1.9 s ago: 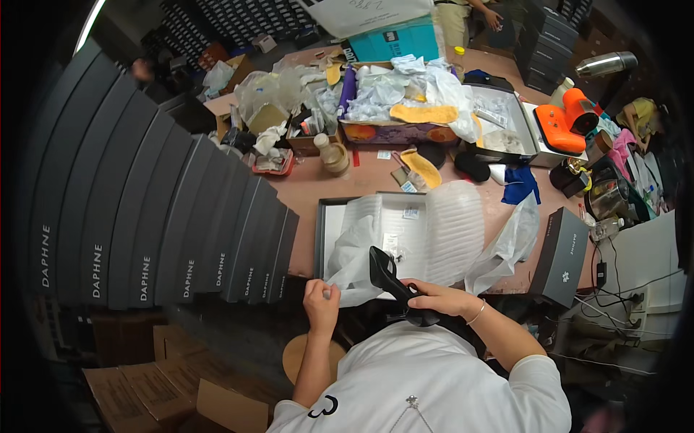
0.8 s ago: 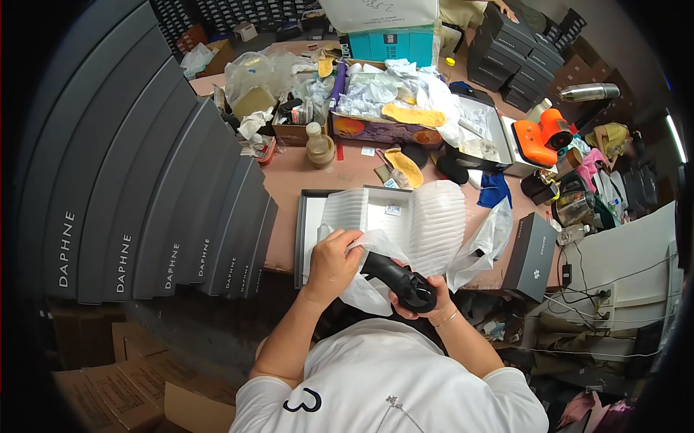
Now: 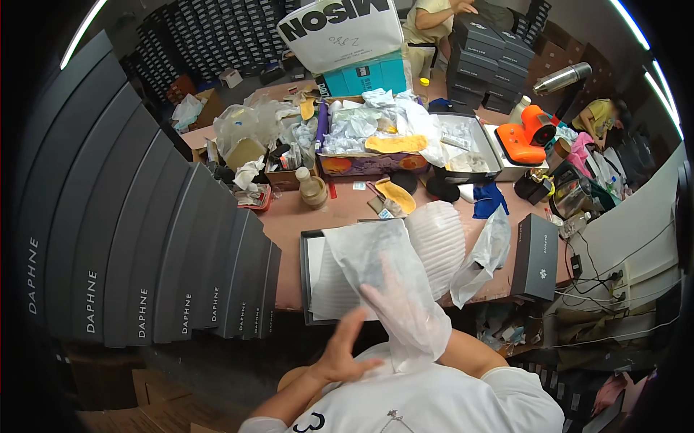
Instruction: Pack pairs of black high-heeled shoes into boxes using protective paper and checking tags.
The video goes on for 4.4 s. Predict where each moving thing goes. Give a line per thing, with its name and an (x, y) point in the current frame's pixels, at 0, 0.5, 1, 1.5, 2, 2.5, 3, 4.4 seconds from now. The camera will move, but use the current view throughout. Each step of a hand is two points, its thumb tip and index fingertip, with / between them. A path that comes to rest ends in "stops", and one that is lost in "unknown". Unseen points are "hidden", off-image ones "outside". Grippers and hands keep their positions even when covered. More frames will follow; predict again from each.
black high-heeled shoe: (382, 271) (375, 262) (428, 254) (372, 268) (365, 281) hidden hidden hidden
white translucent shoe bag: (388, 284) (367, 264) (420, 263) (381, 280) (368, 284) hidden hidden hidden
shoe wrapped in white bag: (483, 257) (483, 257) (483, 257) (483, 257) (483, 257) (483, 257) (505, 223) (382, 266)
white ribbed foam sheet: (428, 247) (428, 247) (378, 269) (406, 246) (416, 254) (421, 261) (462, 247) hidden
gray DAPHNE shoebox lid: (313, 276) (313, 276) (313, 276) (313, 276) (313, 276) (313, 276) (313, 276) (328, 277)
left hand: (381, 360)/(364, 312) (389, 311)/(374, 290) (373, 239)/(372, 235) (370, 283)/(364, 273) (357, 305)/(350, 282) (391, 300)/(389, 265) (406, 220)/(409, 215) (355, 311)/(349, 306)
right hand: (365, 288)/(384, 250) (443, 277)/(403, 266) (410, 283)/(409, 277) (387, 254)/(386, 247) (371, 304)/(374, 297) (481, 272)/(481, 260) (500, 215)/(491, 194) (383, 284)/(391, 256)

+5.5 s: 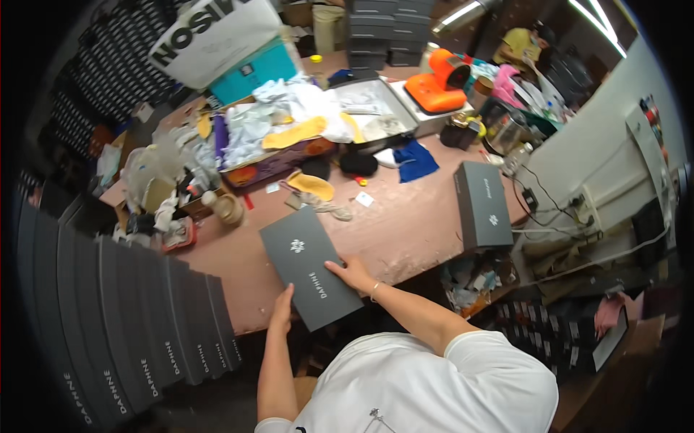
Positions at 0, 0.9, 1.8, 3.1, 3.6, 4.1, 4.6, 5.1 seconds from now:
gray shoebox base: (314, 273) (491, 205) hidden (486, 199) stops
gray DAPHNE shoebox lid: (309, 267) (508, 199) hidden (501, 193) stops
gray shoebox base: hidden hidden hidden (333, 271) (309, 268) stops
gray DAPHNE shoebox lid: hidden hidden hidden (325, 269) (257, 292) (225, 296) stops
white ribbed foam sheet: hidden hidden hidden hidden (315, 270) (284, 271) (260, 284) (212, 277)
white translucent shoe bag: hidden hidden hidden hidden hidden hidden (312, 253) (309, 271)
left hand: (288, 287)/(298, 290) (458, 248)/(445, 242) (384, 285)/(381, 278) (320, 285)/(322, 283) (232, 304)/(243, 282) (377, 344)/(380, 327) (296, 286)/(283, 274) (283, 309)/(296, 298)
right hand: (328, 263)/(332, 262) (518, 206)/(510, 209) (292, 237)/(229, 193) (352, 277)/(355, 258) (301, 324)/(300, 305) (314, 308)/(320, 304) (331, 293)/(336, 286) (319, 316)/(332, 308)

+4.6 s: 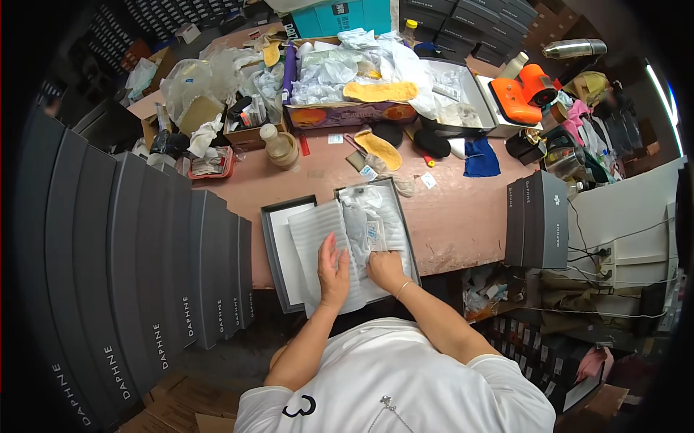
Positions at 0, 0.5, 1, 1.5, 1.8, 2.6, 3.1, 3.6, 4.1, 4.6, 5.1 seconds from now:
white ribbed foam sheet: (327, 251) (333, 226) stops
white translucent shoe bag: (369, 222) (362, 241) (337, 260) (316, 267) (312, 255) (278, 238) stops
black high-heeled shoe: hidden (362, 236) (341, 249) (323, 248) (376, 243) (337, 283) (332, 292) (332, 294) (342, 300) (329, 285) (315, 275)
white toe-shaped shoe insert: hidden hidden hidden hidden hidden (342, 264) hidden hidden hidden (323, 270) (360, 229)
left hand: (343, 253)/(329, 236) (323, 275)/(334, 264) (316, 271)/(316, 264) (280, 259)/(297, 249) (238, 237)/(252, 226) (319, 258)/(356, 276) (305, 271)/(346, 271) (307, 279)/(345, 281) (313, 284)/(354, 294) (298, 274)/(335, 274) (284, 265)/(316, 260)
right hand: (368, 266)/(375, 260) (357, 289)/(368, 282) (358, 270)/(357, 251) (356, 256)/(347, 228) (381, 261)/(389, 245) (357, 252)/(354, 229) (338, 282)/(319, 250) (323, 290)/(314, 250) (330, 300)/(325, 249) (346, 273)/(341, 256) (341, 270)/(341, 245)

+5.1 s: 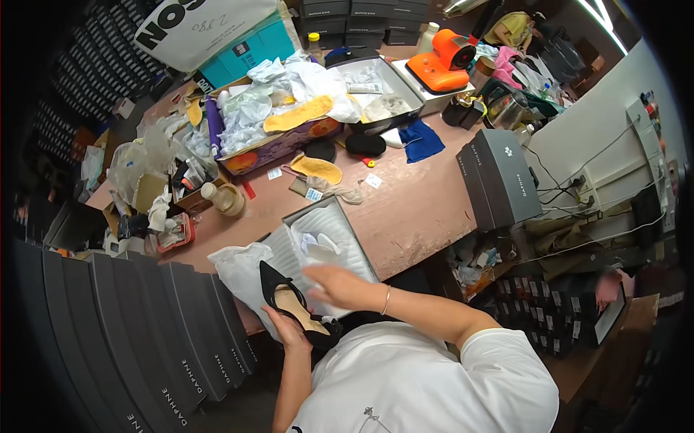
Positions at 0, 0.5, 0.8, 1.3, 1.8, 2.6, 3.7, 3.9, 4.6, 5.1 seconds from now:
black high-heeled shoe: (294, 305) (295, 314) (300, 314) (314, 316) (327, 322) (318, 307) (311, 310) (310, 304) (298, 294) (317, 297)
white toe-shaped shoe insert: (321, 252) (321, 252) (321, 252) (321, 252) (313, 248) (310, 301) (302, 298) (300, 293) hidden hidden
crumpled paper wad: (308, 240) (308, 240) (308, 240) (308, 240) (308, 240) (308, 240) (308, 240) (309, 252) (308, 290) (301, 291)
left hand: (262, 306)/(290, 291) (250, 286)/(263, 275) (264, 275)/(268, 272) (277, 279)/(283, 273) (299, 307)/(315, 297) (301, 305)/(311, 300) (292, 307)/(319, 302) (292, 300)/(320, 296) (304, 303)/(289, 290) (296, 298)/(312, 286)
right hand: (312, 294)/(305, 272) (279, 332)/(295, 318) (274, 320)/(287, 311) (284, 326)/(296, 315) (318, 249)/(307, 235) (326, 304)/(320, 287) (307, 264)/(302, 234) (316, 266)/(310, 248) (305, 293)/(312, 288) (317, 302)/(307, 286)

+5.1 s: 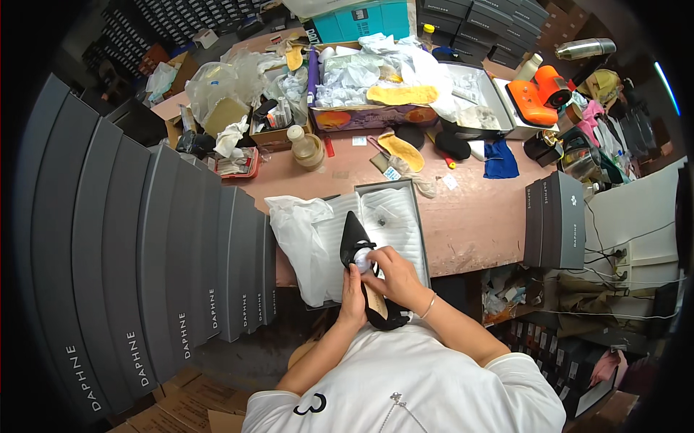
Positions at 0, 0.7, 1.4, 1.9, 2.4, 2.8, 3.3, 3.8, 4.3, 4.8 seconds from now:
white ribbed foam sheet: (367, 216) (367, 216) (367, 216) (388, 229) (408, 221) (414, 220) (425, 226) (451, 213) stops
black high-heeled shoe: (367, 271) (371, 280) (308, 243) stops
white translucent shoe bag: hidden hidden hidden hidden hidden (379, 211) (379, 211) (389, 222) (423, 225) (354, 260)
black high-heeled shoe: hidden hidden hidden hidden hidden hidden hidden hidden (417, 215) (349, 255)
left hand: (347, 265)/(364, 258) (355, 271)/(387, 277) (389, 249)/(378, 247) (390, 271)/(387, 253) (386, 243)/(383, 241) (406, 261)/(408, 259) (448, 285)/(449, 278) (376, 267)/(373, 247) (385, 242)/(393, 241) (340, 222)/(367, 231)
right hand: (368, 275)/(365, 257) (363, 263)/(363, 238) (408, 238)/(408, 229) (417, 235)/(420, 223) (429, 243)/(426, 232) (439, 249)/(435, 242) (396, 288)/(391, 277) (395, 229)/(391, 205) (425, 196)/(425, 181) (391, 295)/(382, 272)

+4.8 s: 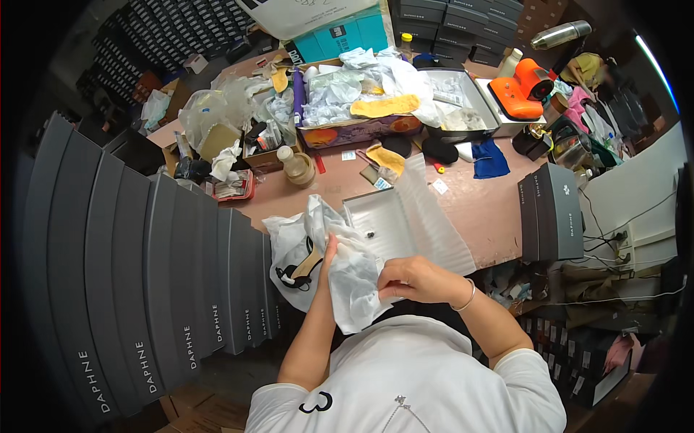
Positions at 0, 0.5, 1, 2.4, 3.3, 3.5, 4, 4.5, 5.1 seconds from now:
white translucent shoe bag: (347, 268) (354, 274) (338, 255) (389, 215) (381, 235) stops
black high-heeled shoe: (345, 265) (351, 269) (336, 253) (391, 266) (350, 275) (348, 277) (344, 276) (352, 287) (365, 303)
white toe-shaped shoe insert: hidden hidden hidden (412, 255) (345, 260) (343, 262) (364, 256) (389, 220) (389, 220)
left hand: (334, 234)/(360, 240) (344, 258)/(349, 251) (320, 247)/(329, 240) (352, 226)/(377, 235) (314, 268)/(346, 261) (318, 269)/(346, 260) (317, 273)/(349, 270) (325, 284)/(344, 270) (336, 259)/(342, 257)
right hand: (386, 300)/(375, 279) (363, 273)/(368, 264) (363, 287)/(359, 259) (430, 250)/(412, 230) (385, 244)/(379, 226) (365, 263)/(361, 253) (381, 262)/(382, 255) (330, 284)/(325, 275) (343, 315)/(348, 298)

